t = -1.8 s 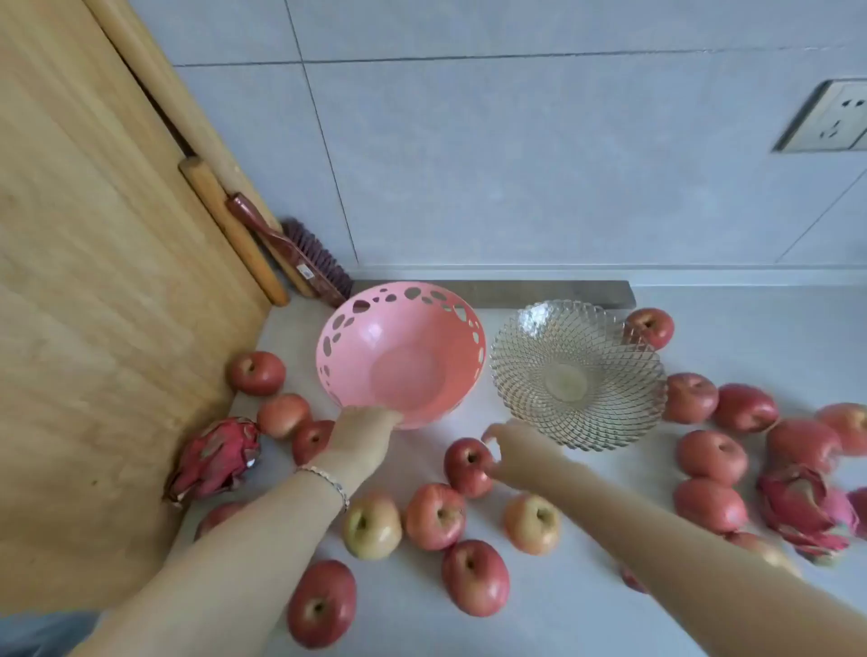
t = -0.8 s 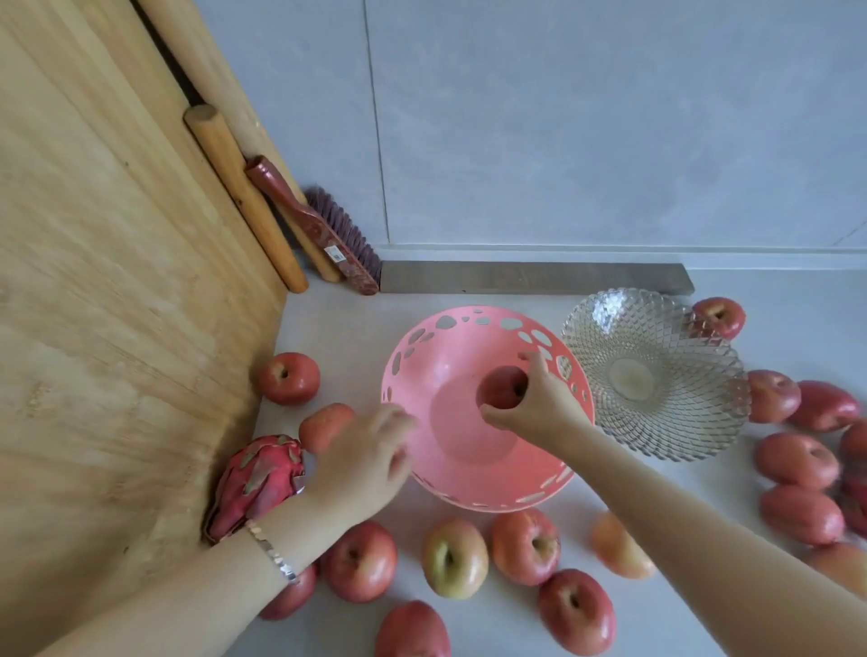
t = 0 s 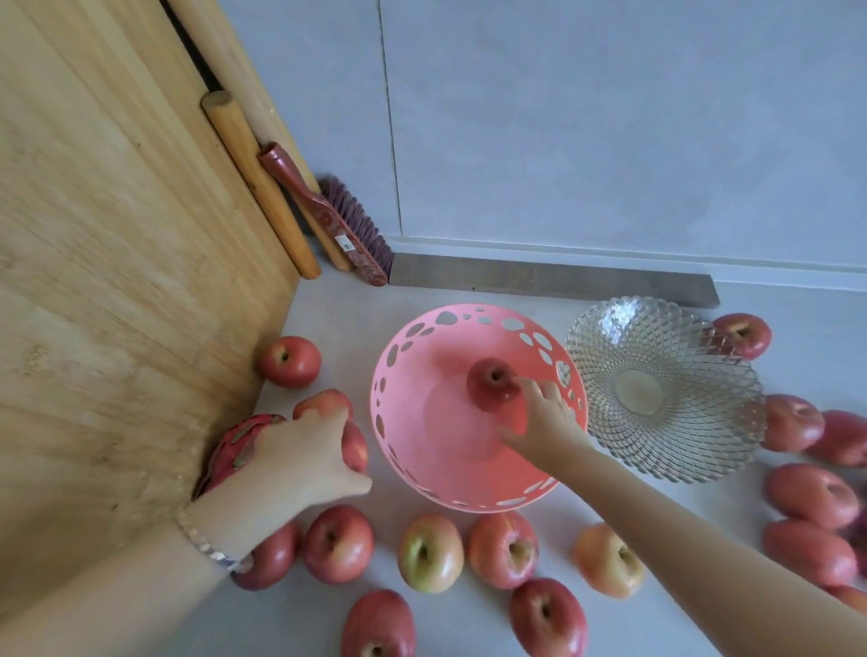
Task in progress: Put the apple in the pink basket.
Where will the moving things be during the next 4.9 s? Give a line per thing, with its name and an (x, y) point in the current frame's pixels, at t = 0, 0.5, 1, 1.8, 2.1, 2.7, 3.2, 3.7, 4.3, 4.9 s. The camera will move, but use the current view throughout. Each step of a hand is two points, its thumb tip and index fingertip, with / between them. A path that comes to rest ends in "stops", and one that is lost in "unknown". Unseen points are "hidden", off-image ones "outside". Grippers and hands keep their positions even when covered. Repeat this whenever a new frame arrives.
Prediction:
small red apple: (349, 447) (442, 382) (442, 377) (442, 377) (442, 377) (442, 377) (442, 377) (448, 374) stops
yellow-green apple: (431, 553) (431, 553) (431, 553) (416, 569) (440, 431) (452, 431) (441, 432) stops
orange-red apple: (503, 549) (503, 549) (501, 548) (519, 512) (516, 422) (496, 422) (503, 438) stops
yellow-orange apple: (610, 559) (610, 559) (610, 559) (610, 559) (610, 559) (610, 559) (610, 559) (610, 559) (610, 559) (594, 512)
left hand: (366, 473)/(344, 418) (441, 413)/(441, 364) (464, 463)/(457, 457) (434, 591)/(428, 557) (459, 452)/(435, 406) (461, 462)/(447, 404) (475, 432)/(438, 355) (443, 369)/(427, 350) (476, 445)/(482, 444) (509, 501)/(531, 451)
right hand: (501, 430)/(513, 378) (531, 437)/(523, 424) (512, 515)/(538, 521) (495, 509)/(525, 478) (492, 447)/(530, 397) (470, 440)/(496, 389) (474, 379)/(509, 351) (478, 387)/(514, 353) (549, 485)/(548, 480) (565, 544)/(588, 488)

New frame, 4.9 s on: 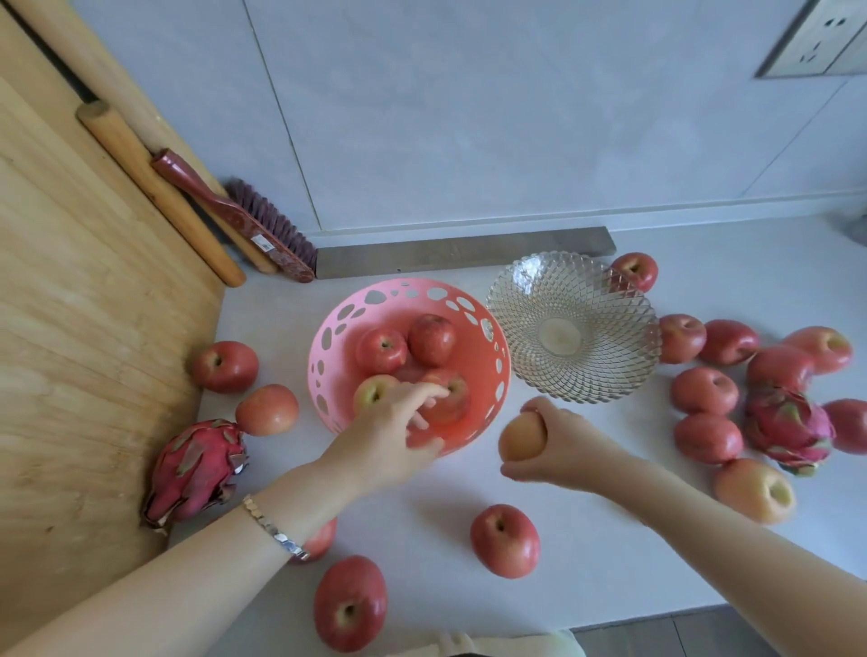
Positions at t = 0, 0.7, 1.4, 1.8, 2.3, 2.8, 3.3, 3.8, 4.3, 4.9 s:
pink plastic basket: (409, 368) (409, 368) (409, 368) (409, 368) (409, 368) (409, 368) (413, 374) (435, 437) stops
dark red apple: (432, 339) (427, 336) (431, 346) (435, 347) (436, 348) (457, 414) stops
yellow-orange apple: (524, 438) (366, 352) (362, 350) (397, 306) (411, 309) (435, 360) stops
red apple: (505, 539) (505, 539) (505, 539) (505, 539) (505, 539) (500, 539) (500, 454) (471, 375) (475, 372) (491, 369)
red apple: (316, 541) (316, 541) (316, 541) (316, 541) (316, 541) (316, 541) (316, 541) (316, 541) (316, 541) (305, 523)
left hand: (444, 440)/(458, 393) (397, 379)/(366, 329) (391, 367)/(358, 325) (412, 331)/(395, 287) (415, 330)/(403, 281) (352, 408)/(323, 357) (339, 406)/(329, 380) (334, 471)/(329, 417) (334, 470)/(318, 406) (307, 563)/(306, 478)
right hand: (502, 469)/(517, 420) (420, 340)/(437, 307) (421, 364)/(427, 316) (421, 345)/(441, 301) (440, 355)/(437, 327) (508, 564)/(485, 489) (484, 484)/(491, 429) (461, 410)/(447, 352) (462, 400)/(462, 352) (340, 613)/(326, 560)

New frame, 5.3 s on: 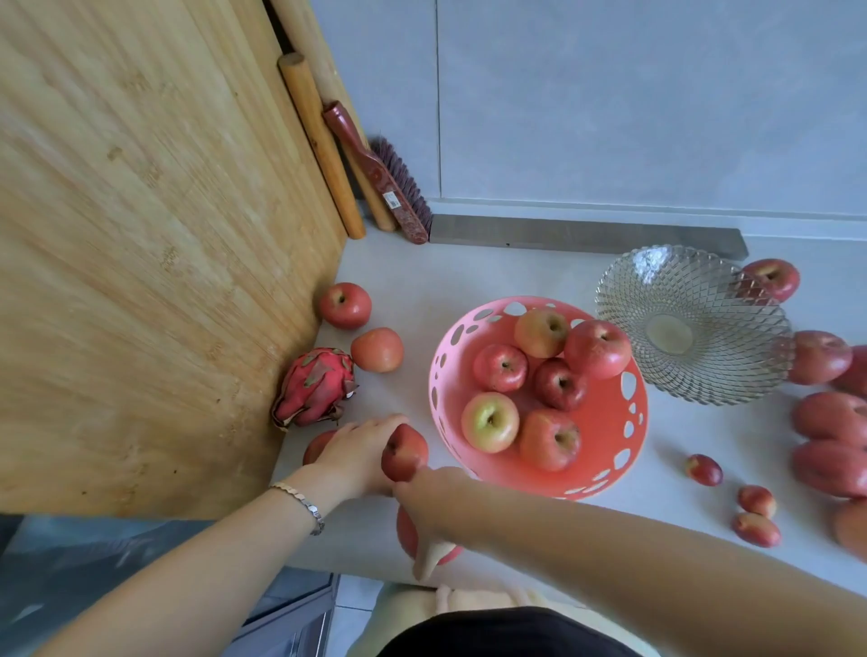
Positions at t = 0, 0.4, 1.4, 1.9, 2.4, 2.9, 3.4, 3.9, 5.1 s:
red apple: (423, 536) (501, 350) (494, 320) (503, 313) (497, 327) (475, 373) (471, 368) (474, 376) hidden
red apple: (402, 452) (397, 395) (479, 364) (483, 354) (545, 389) (549, 367) (492, 321) (495, 320) hidden
left hand: (404, 486)/(406, 425) (421, 427)/(387, 366) (496, 398)/(481, 334) (510, 378)/(488, 338) (514, 355)/(507, 300) (468, 416)/(472, 343) (483, 390)/(469, 333) (507, 346)/(482, 287) (535, 349)/(561, 304)
right hand: (422, 566)/(412, 504) (488, 384)/(495, 313) (505, 347)/(502, 310) (466, 400)/(469, 339) (527, 426)/(535, 348) (528, 406)/(545, 328) (493, 352)/(475, 293) (505, 354)/(500, 278) (538, 335)/(550, 292)

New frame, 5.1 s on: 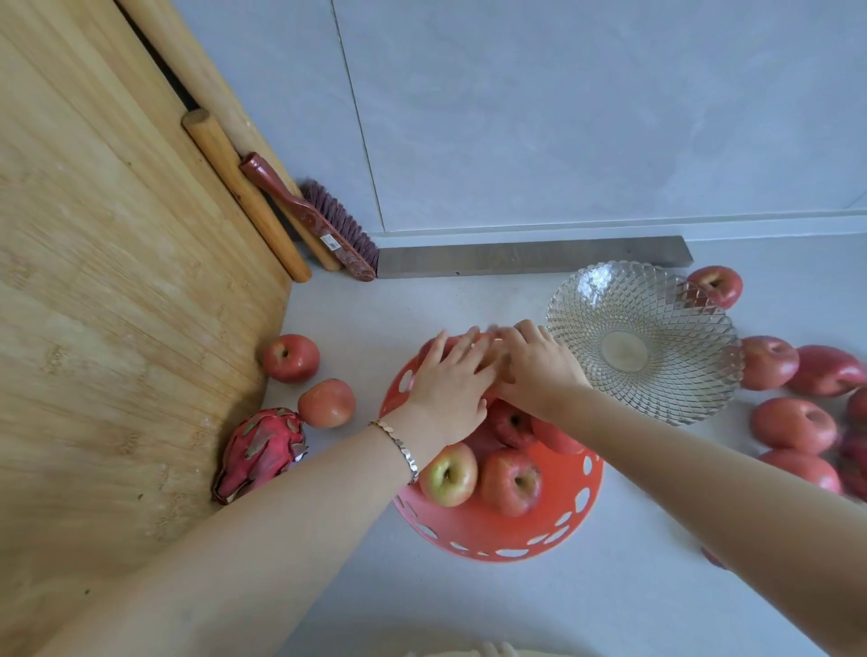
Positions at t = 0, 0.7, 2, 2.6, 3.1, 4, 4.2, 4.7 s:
red apple: (558, 433) (554, 464) (552, 446) (559, 449) (566, 453) (566, 453) (566, 453) (570, 462)
pale pinkish-orange apple: (327, 402) (327, 402) (327, 402) (331, 395) (482, 356) (542, 380) (543, 382) (544, 389)
left hand: (484, 392)/(506, 341) (487, 412)/(508, 362) (500, 451)/(513, 437) (350, 408)/(329, 369) (488, 381)/(480, 335) (544, 455)/(537, 423) (561, 455)/(542, 446) (580, 449)/(555, 425)
right hand: (485, 377)/(494, 328) (561, 498)/(533, 423) (518, 480)/(538, 419) (421, 400)/(415, 389) (476, 414)/(459, 326) (522, 397)/(522, 347) (522, 397)/(520, 355) (522, 418)/(521, 360)

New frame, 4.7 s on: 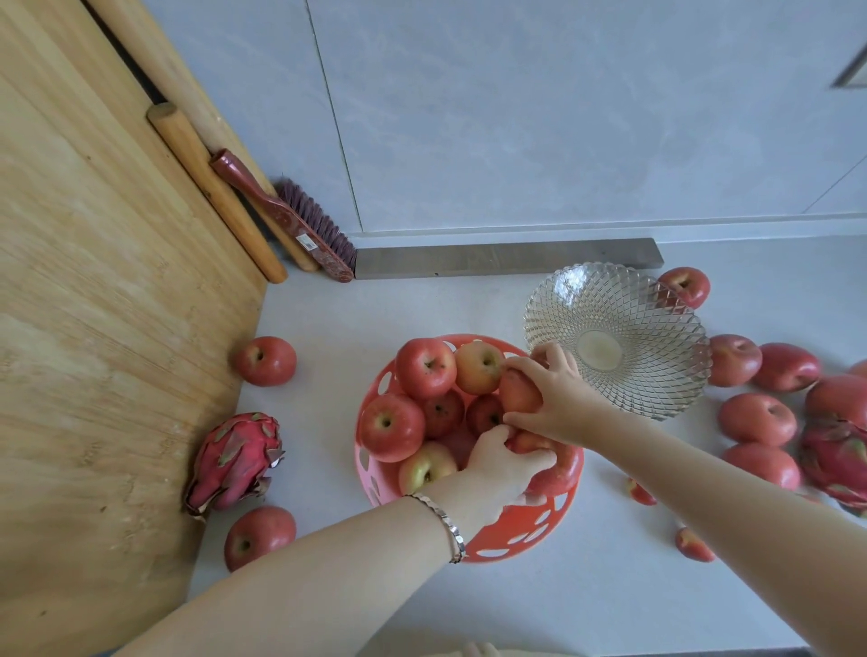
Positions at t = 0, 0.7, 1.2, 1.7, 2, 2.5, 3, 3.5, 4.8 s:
red apple: (266, 360) (266, 360) (269, 356) (304, 349) (365, 375) (413, 501) (417, 525) hidden (469, 524)
red apple: (260, 538) (260, 538) (260, 538) (260, 538) (260, 538) (270, 533) (396, 477) (449, 480) (526, 446)
left hand: (558, 448)/(534, 424) (531, 437)/(516, 423) (289, 369)/(267, 329) (325, 345)/(301, 325) (388, 399)/(355, 305) (294, 552)/(269, 499) (425, 487)/(392, 441) (471, 486)/(447, 432) (489, 565)/(468, 479)
right hand: (502, 418)/(500, 361) (499, 396)/(510, 342) (326, 376)/(319, 359) (312, 371)/(306, 309) (352, 430)/(351, 335) (392, 553)/(403, 454) (384, 562)/(407, 441) (421, 540)/(443, 440) (505, 500)/(522, 413)

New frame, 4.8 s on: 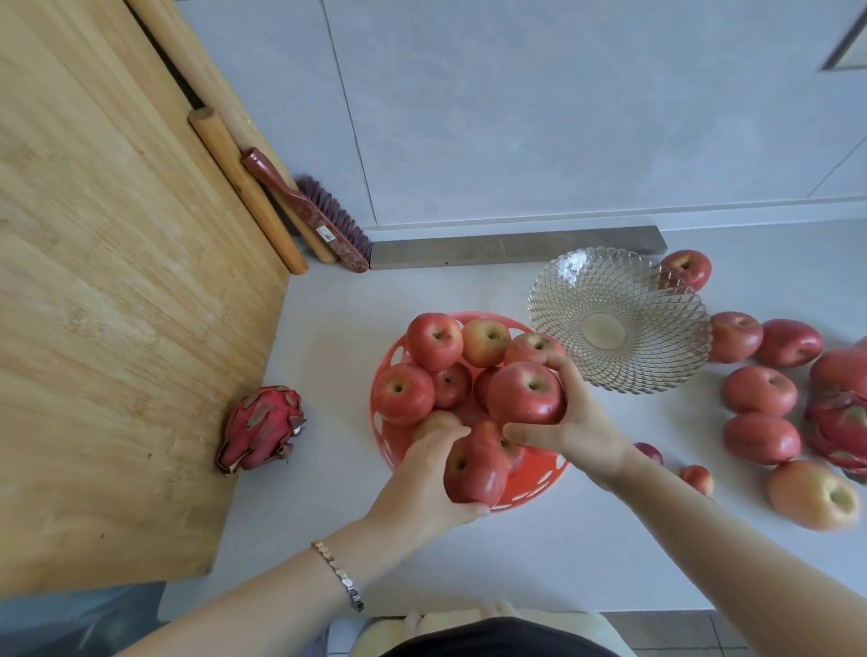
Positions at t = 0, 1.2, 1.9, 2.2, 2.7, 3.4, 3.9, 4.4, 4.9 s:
red apple: (474, 470) (424, 448) (444, 462) (444, 458) (461, 464) stops
red apple: (524, 394) (486, 467) (491, 473) (491, 467) (510, 470) stops
small dark red nectarine: (649, 454) (649, 454) (649, 454) (649, 454) (649, 454) (608, 389) (546, 394) (462, 396) hidden
small red-orange nectarine: (696, 480) (696, 480) (696, 480) (696, 480) (696, 480) (696, 480) (682, 457) (667, 433) (602, 393)
small red-orange nectarine: (699, 508) (699, 508) (699, 508) (699, 508) (699, 508) hidden hidden (656, 462) (613, 428)
left hand: (493, 512)/(474, 438) (453, 473)/(431, 413) (455, 512)/(455, 428) (462, 481)/(447, 419) (480, 468)/(454, 433) (577, 395)/(571, 377) (547, 421)/(555, 382) (462, 419)/(454, 394) (475, 407)/(478, 393)
right hand: (505, 443)/(522, 368) (467, 504)/(471, 431) (504, 507)/(474, 444) (465, 498)/(471, 408) (504, 446)/(500, 407) (577, 406)/(603, 378) (667, 461)/(686, 427) (648, 426)/(650, 417) (590, 391)/(593, 386)

